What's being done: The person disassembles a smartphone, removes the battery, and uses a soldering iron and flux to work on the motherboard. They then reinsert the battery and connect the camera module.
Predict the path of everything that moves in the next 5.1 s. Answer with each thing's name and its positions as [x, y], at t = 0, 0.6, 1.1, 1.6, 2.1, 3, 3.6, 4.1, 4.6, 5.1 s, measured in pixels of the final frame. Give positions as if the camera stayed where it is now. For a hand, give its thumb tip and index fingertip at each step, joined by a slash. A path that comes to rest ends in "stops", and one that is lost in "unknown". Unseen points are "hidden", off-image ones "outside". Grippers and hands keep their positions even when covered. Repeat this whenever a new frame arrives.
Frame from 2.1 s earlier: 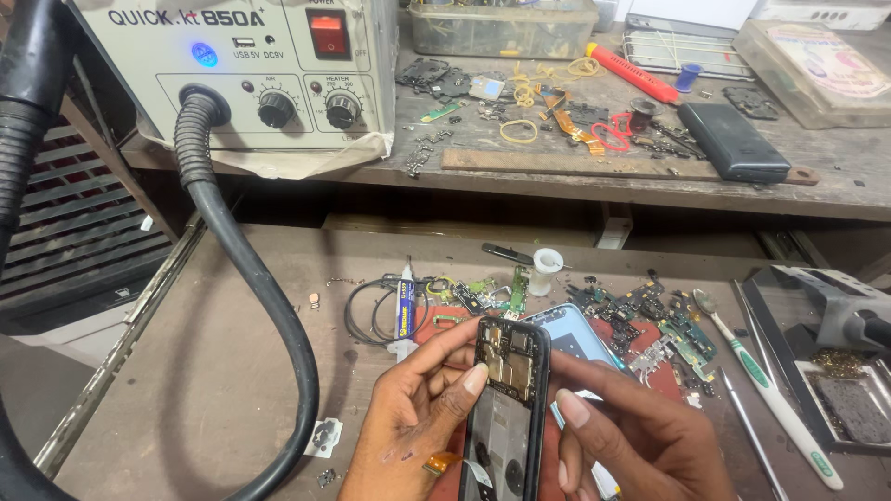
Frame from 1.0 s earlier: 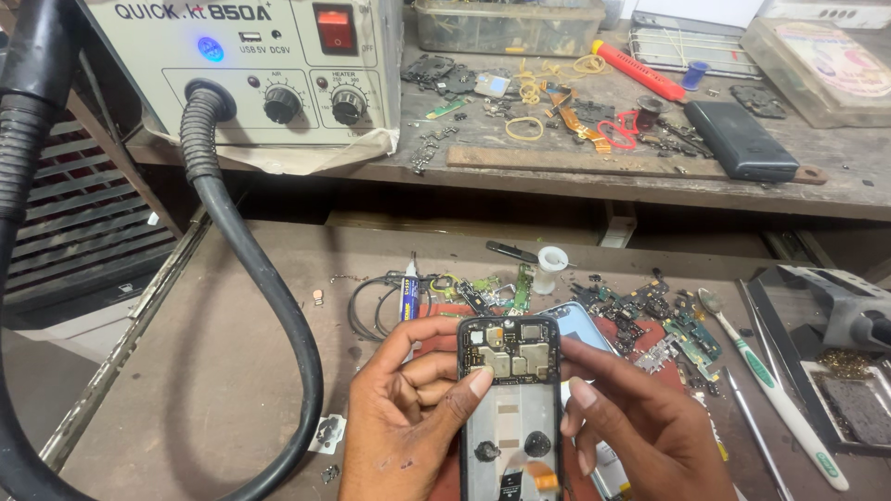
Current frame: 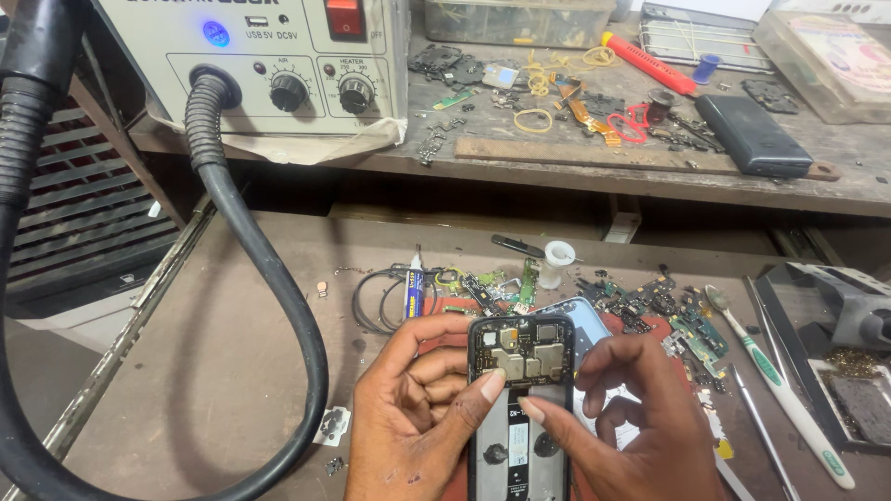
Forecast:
left hand: [495, 383]/[476, 326] [511, 386]/[476, 318] [515, 384]/[482, 312] [517, 384]/[485, 316] [520, 385]/[489, 312] [506, 373]/[490, 312] [514, 367]/[501, 327] [516, 360]/[500, 320] [506, 365]/[493, 321] [499, 365]/[485, 313]
right hand: [536, 414]/[591, 367] [530, 401]/[568, 331] [557, 377]/[557, 342] [557, 372]/[554, 348] [560, 373]/[553, 349] [625, 365]/[628, 364] [565, 376]/[577, 337] [561, 367]/[571, 330] [615, 380]/[611, 381] [622, 392]/[641, 419]

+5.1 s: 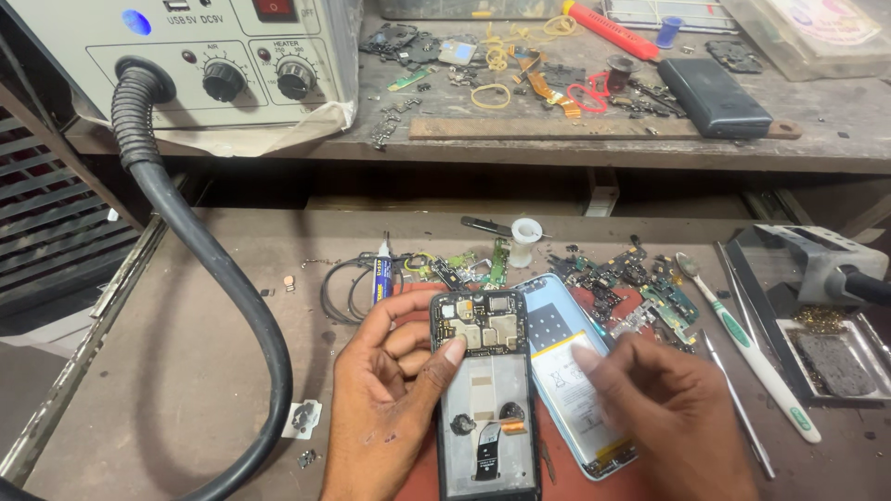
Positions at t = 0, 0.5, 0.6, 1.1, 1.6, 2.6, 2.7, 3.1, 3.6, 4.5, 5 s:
opened black smartphone: [484, 398] [483, 401] [483, 403] [480, 396] [486, 389] [497, 373] [490, 370] [492, 365] [481, 367] stops
soldering iron: [871, 288] [871, 288] [871, 288] [871, 288] [871, 288] outside outside outside [836, 324] [764, 355] [770, 354]
left hand: [461, 347]/[447, 296] [453, 344]/[443, 290] [454, 347]/[444, 291] [464, 351]/[442, 291] [463, 379]/[463, 334] [499, 401]/[496, 329] [493, 400]/[492, 345] [471, 407]/[494, 388] [472, 411]/[489, 397] [460, 408]/[480, 399] [480, 397]/[481, 394]
right hand: [592, 366]/[612, 392] [553, 395]/[551, 385] [544, 410]/[540, 381] [495, 416]/[521, 405] [485, 419]/[513, 366] outside outside outside outside/[853, 322] [772, 322]/[750, 340] [761, 327]/[735, 313]

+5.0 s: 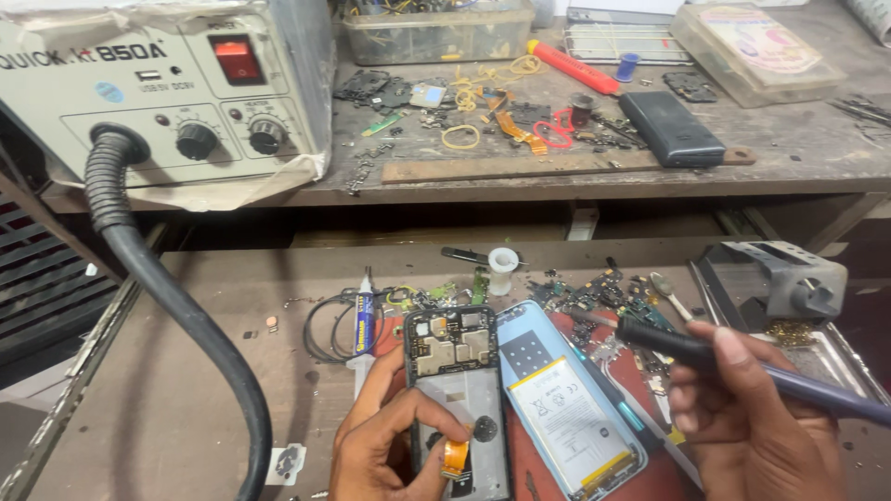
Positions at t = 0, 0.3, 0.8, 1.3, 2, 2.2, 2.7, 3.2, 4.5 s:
opened black smartphone: [458, 398] [458, 396] [468, 397] [478, 389] [470, 380] [468, 381] [464, 378] [540, 369] [582, 386]
soldering iron: [738, 372] [772, 348] [841, 339] [791, 316] [682, 264] [682, 267] [858, 253] outside outside
left hand: [459, 435]/[460, 433] [460, 431]/[461, 423] [466, 433]/[468, 416] [471, 419]/[478, 385] [462, 415]/[470, 394] [460, 409]/[470, 395] [452, 416]/[467, 393] [529, 408]/[537, 374] [568, 417]/[582, 406]
right hand: [725, 348]/[701, 334] [747, 347]/[728, 322] [800, 320]/[788, 327] [749, 289]/[739, 298] [652, 242]/[650, 273] [661, 245]/[657, 276] [866, 233]/[850, 231] outside outside

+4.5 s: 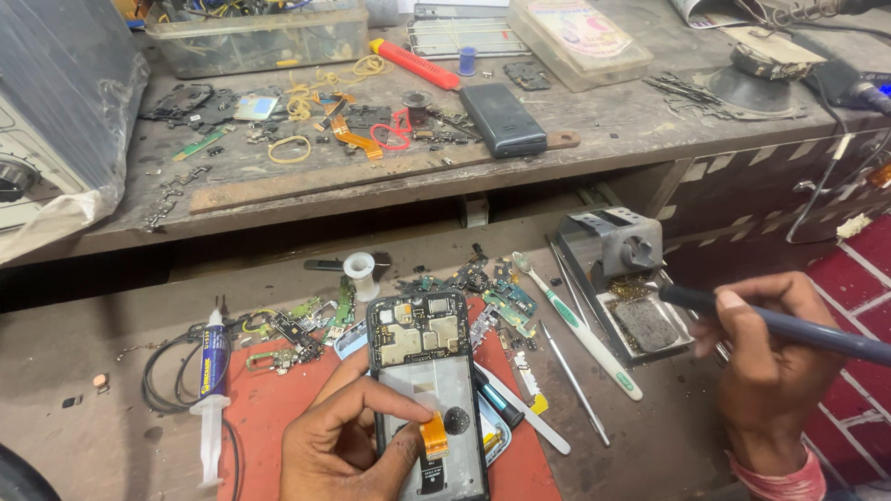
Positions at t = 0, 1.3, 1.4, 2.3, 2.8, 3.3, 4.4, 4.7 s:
opened black smartphone: [427, 392] [395, 398] [390, 402] [382, 421] [380, 421] stops
soldering iron: [762, 320] [722, 317] [711, 319] [562, 416] [550, 414] [548, 416] [512, 434] [497, 441]
left hand: [419, 426]/[424, 414] [396, 442]/[390, 415] [388, 447]/[385, 421] [384, 451]/[372, 370] [386, 451]/[372, 359] [383, 455]/[370, 361] [380, 447]/[359, 365] [379, 448]/[355, 359]
right hand: [730, 296]/[723, 301] [719, 291]/[688, 314] [710, 292]/[678, 316] [536, 419]/[531, 387] [524, 417]/[516, 390] [519, 418]/[519, 388] [506, 428]/[510, 410] [490, 434]/[500, 414]

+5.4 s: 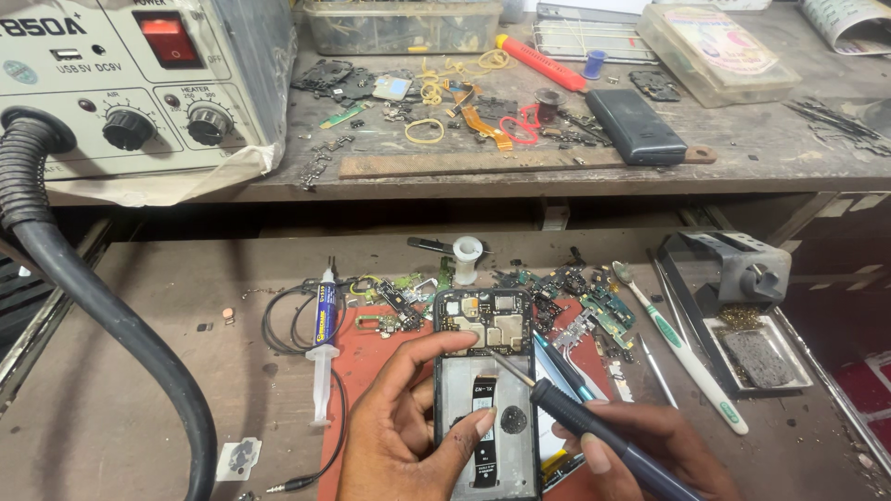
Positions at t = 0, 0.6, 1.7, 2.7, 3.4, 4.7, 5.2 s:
opened black smartphone: [486, 388] [488, 389] [487, 389] [487, 391] [465, 386] [261, 406] [189, 415]
soldering iron: [596, 434] [597, 434] [598, 433] [599, 435] [717, 435] [512, 422] [335, 419]
left hand: [490, 418]/[471, 329] [490, 417]/[473, 331] [488, 420]/[472, 333] [488, 422]/[472, 333] [467, 403]/[441, 323] [267, 408]/[243, 319] [193, 421]/[154, 330]
right hand: [591, 431]/[603, 412] [591, 433]/[603, 412] [599, 431]/[604, 411] [594, 431]/[599, 408] [669, 452]/[679, 415] [461, 471]/[460, 393] [305, 477]/[289, 376]

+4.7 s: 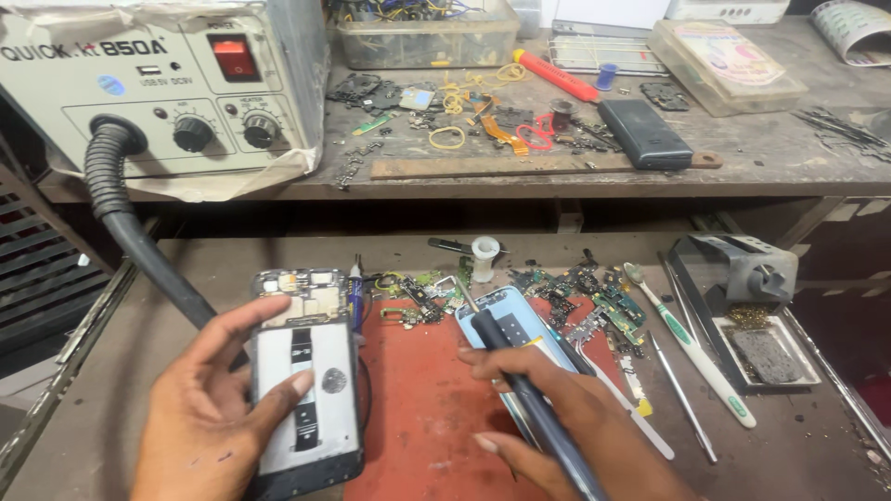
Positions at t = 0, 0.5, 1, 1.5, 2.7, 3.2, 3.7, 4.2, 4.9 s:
opened black smartphone: [306, 379] [248, 382] [250, 380] [256, 382] [284, 388] [434, 382] [461, 374] [458, 376] [452, 371]
soldering iron: [530, 397] [372, 389] [344, 377] [339, 383] [559, 345] [720, 336] [697, 336] [681, 339] [673, 340]
flux syringe with blue label: [358, 313] [358, 313] [327, 344] [338, 316] [469, 365] [653, 382] [626, 375] [608, 379] [599, 377]
left hand: [311, 380]/[291, 302] [251, 386]/[219, 307] [248, 388]/[219, 307] [252, 391]/[227, 311] [287, 398]/[265, 313] [438, 398]/[424, 302] [463, 391]/[454, 300] [460, 390]/[453, 300] [455, 386]/[446, 293]
right hand: [483, 440]/[483, 369] [346, 440]/[333, 350] [334, 433]/[313, 337] [338, 426]/[314, 330] [510, 409]/[504, 303] [827, 412]/[716, 316] [785, 400]/[680, 309] [764, 397]/[659, 307] [753, 400]/[648, 310]

